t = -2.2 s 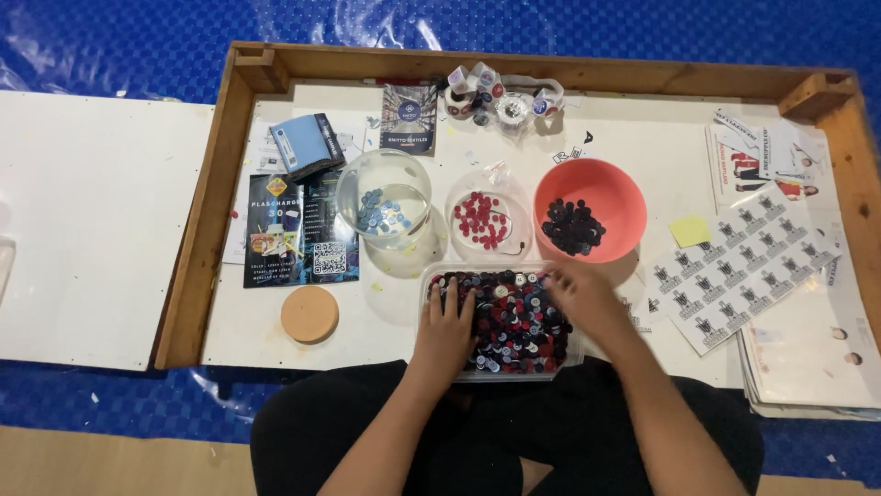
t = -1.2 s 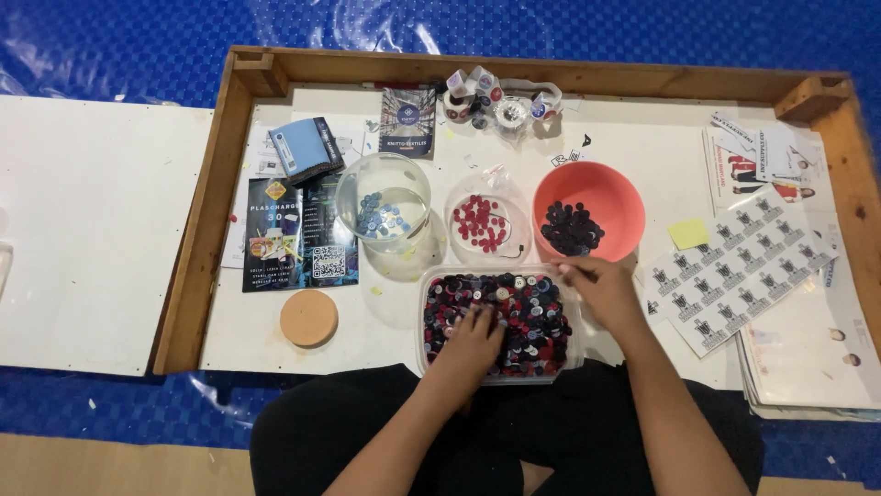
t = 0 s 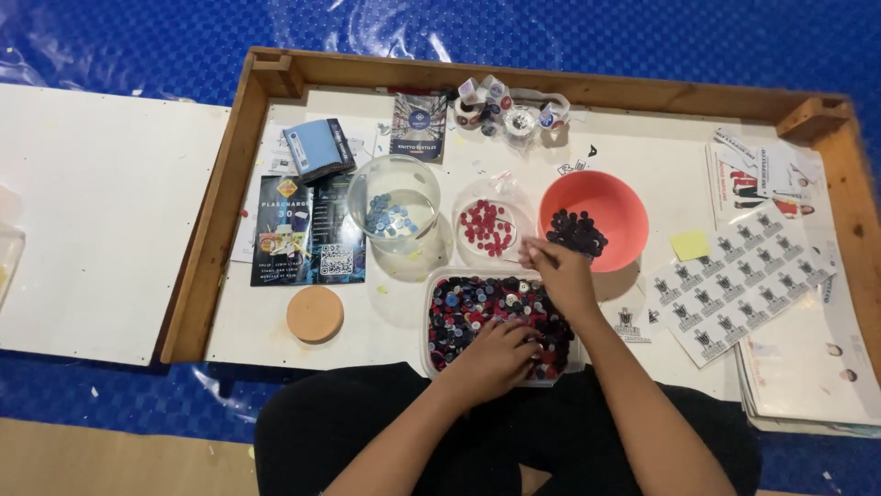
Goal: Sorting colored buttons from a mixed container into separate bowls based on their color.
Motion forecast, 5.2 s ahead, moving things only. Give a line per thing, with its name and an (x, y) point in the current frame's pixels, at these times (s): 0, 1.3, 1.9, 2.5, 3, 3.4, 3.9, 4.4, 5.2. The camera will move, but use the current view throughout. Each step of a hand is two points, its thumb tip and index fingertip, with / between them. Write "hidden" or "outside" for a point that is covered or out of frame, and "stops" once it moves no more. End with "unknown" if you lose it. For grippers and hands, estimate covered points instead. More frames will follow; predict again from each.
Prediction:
left hand: (531, 366)/(537, 348) (490, 347)/(464, 301) (519, 363)/(519, 348) (522, 359)/(517, 314) (513, 349)/(481, 300) (509, 358)/(497, 318) (506, 356)/(475, 304) (491, 341)/(459, 297) (492, 343)/(461, 296)
right hand: (532, 254)/(524, 240) (513, 316)/(508, 312) (515, 310)/(510, 302) (516, 298)/(515, 300) (505, 298)/(501, 278) (488, 303)/(490, 296) (484, 305)/(473, 283) (494, 304)/(489, 289) (510, 299)/(502, 280)

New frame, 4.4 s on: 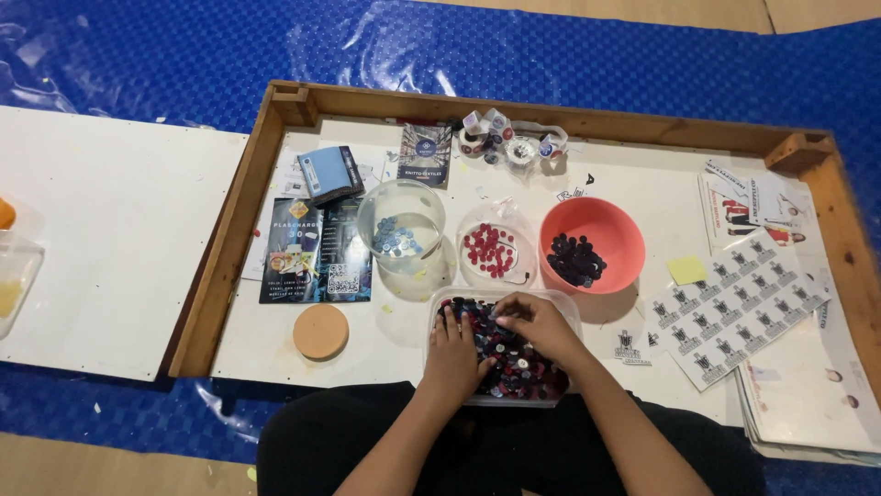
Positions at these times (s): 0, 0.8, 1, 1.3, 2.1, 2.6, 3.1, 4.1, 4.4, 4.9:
left hand: (494, 360)/(463, 316) (495, 362)/(465, 315) (510, 371)/(481, 322) (519, 381)/(521, 341) (484, 347)/(476, 323) (464, 352)/(472, 332) (454, 345)/(467, 331) (470, 344)/(469, 329) (504, 377)/(484, 325) (468, 334)/(475, 318)
right hand: (497, 322)/(493, 308) (513, 317)/(505, 299) (563, 293)/(558, 275) (624, 274)/(612, 259) (515, 387)/(499, 339) (514, 346)/(505, 326) (503, 354)/(494, 344) (543, 306)/(538, 300) (583, 282)/(588, 263) (505, 354)/(494, 337)

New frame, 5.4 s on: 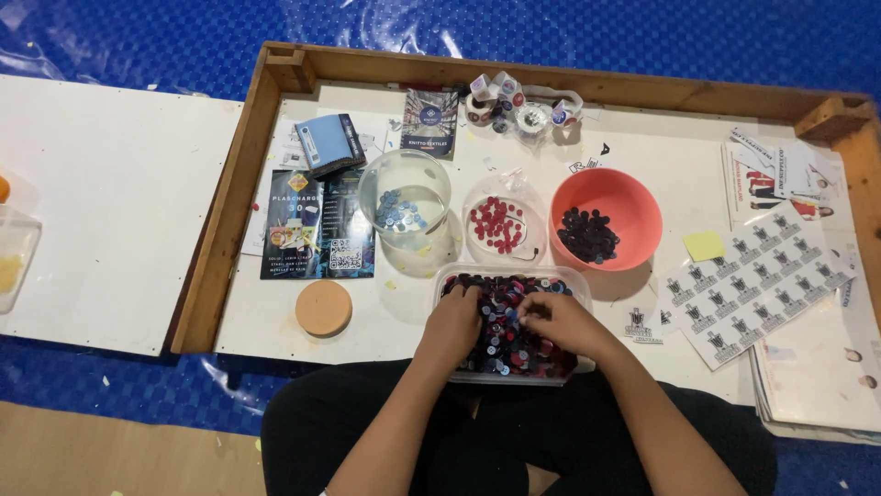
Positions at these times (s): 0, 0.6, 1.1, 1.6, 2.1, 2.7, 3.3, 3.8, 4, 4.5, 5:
left hand: (476, 313)/(475, 297) (487, 317)/(476, 298) (499, 351)/(485, 298) (492, 339)/(484, 298) (473, 321)/(480, 296) (507, 334)/(500, 320) (502, 338)/(500, 325) (486, 338)/(498, 318) (483, 337)/(497, 317) (483, 329)/(486, 334) (498, 316)/(500, 283)
right hand: (523, 322)/(520, 316) (512, 321)/(507, 320) (605, 248)/(607, 237) (507, 350)/(501, 336) (501, 360)/(499, 343) (539, 305)/(533, 298) (599, 256)/(597, 248) (518, 352)/(515, 333) (520, 336)/(517, 329) (600, 253)/(598, 249) (512, 312)/(511, 293)

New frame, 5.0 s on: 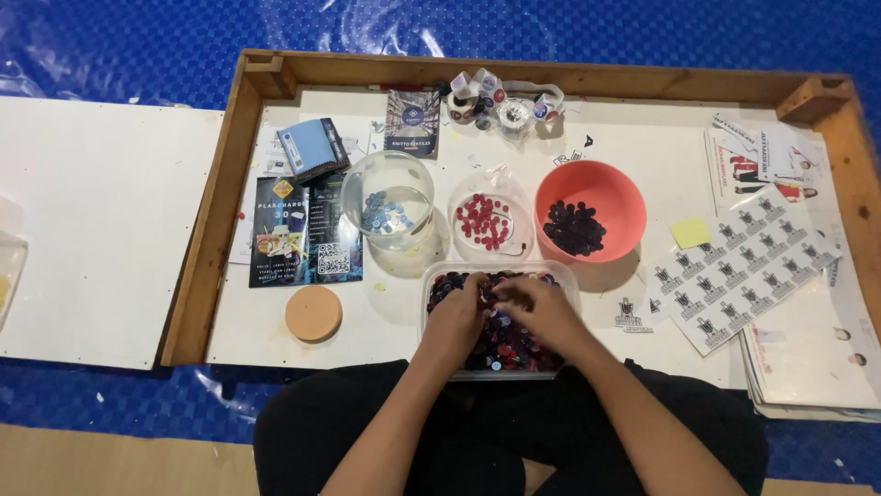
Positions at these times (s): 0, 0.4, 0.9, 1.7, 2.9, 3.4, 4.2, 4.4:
left hand: (485, 314)/(485, 280) (487, 336)/(493, 297) (479, 328)/(486, 307) (467, 329)/(467, 307) (493, 327)/(485, 303) (488, 335)/(497, 311) (486, 340)/(495, 321) (484, 329)/(493, 320)
right hand: (497, 309)/(496, 290) (547, 268)/(546, 261) (509, 310)/(501, 301) (596, 247)/(596, 231) (518, 279)/(514, 274) (574, 256)/(571, 247) (515, 327)/(516, 323) (517, 306)/(511, 305)

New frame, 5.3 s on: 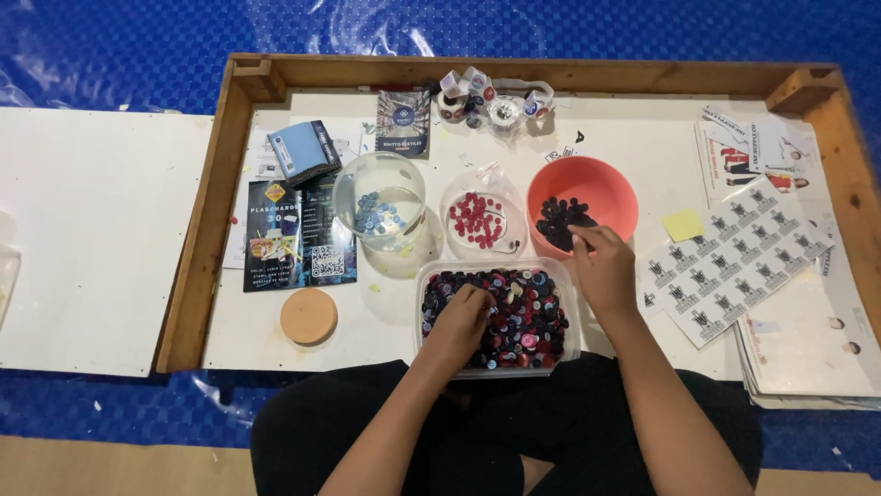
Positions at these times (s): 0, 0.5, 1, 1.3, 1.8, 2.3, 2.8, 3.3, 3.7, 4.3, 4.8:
clear rectangular tub of mixed buttons: (497, 318) (497, 318) (497, 318) (497, 318) (497, 318) (497, 318) (497, 318) (497, 318) (497, 318) (497, 318) (471, 338)
left hand: (487, 313)/(492, 307) (489, 304)/(492, 290) (490, 321)/(487, 295) (541, 360)/(544, 315) (508, 354)/(508, 309) (498, 351)/(495, 308) (498, 353)/(495, 308) (495, 359)/(494, 308) (488, 360)/(495, 309) (480, 338)/(496, 313) (477, 334)/(488, 321)
right hand: (575, 239)/(568, 230) (499, 296)/(497, 286) (556, 254)/(565, 241) (578, 280)/(561, 271) (560, 287)/(548, 298) (530, 262)/(524, 237) (539, 262)/(545, 274) (550, 269)/(549, 272) (580, 234)/(574, 222) (560, 259)/(551, 252) (534, 299)/(531, 293)

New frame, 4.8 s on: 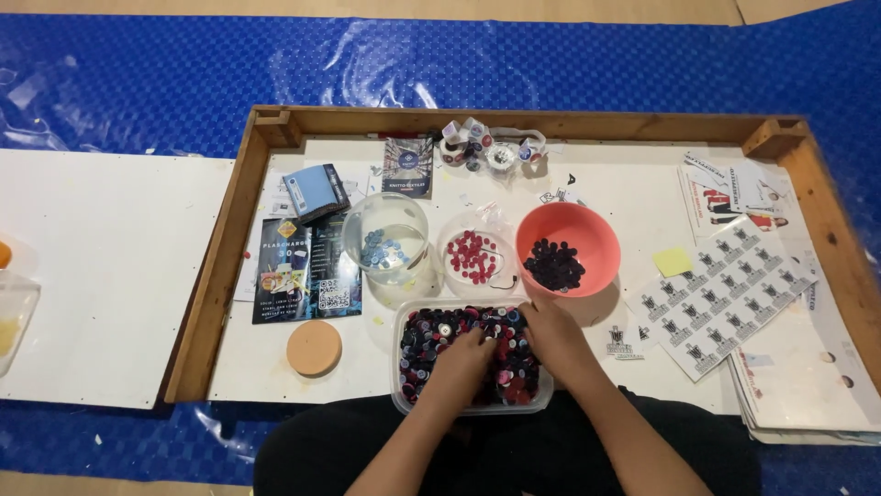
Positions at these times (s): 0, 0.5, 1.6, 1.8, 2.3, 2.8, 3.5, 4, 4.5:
left hand: (478, 364)/(488, 351) (488, 382)/(482, 340) (485, 346)/(486, 330) (471, 347)/(472, 337) (487, 361)/(487, 339) (516, 377)/(522, 347) (510, 378)/(520, 357) (483, 368)/(479, 345) (496, 382)/(504, 358)
right hand: (532, 329)/(529, 323) (548, 323)/(535, 326) (540, 295)/(536, 285) (497, 340)/(495, 327) (526, 308)/(524, 299) (558, 286)/(551, 272) (515, 323)/(516, 322) (560, 280)/(553, 274) (499, 311)/(495, 310)

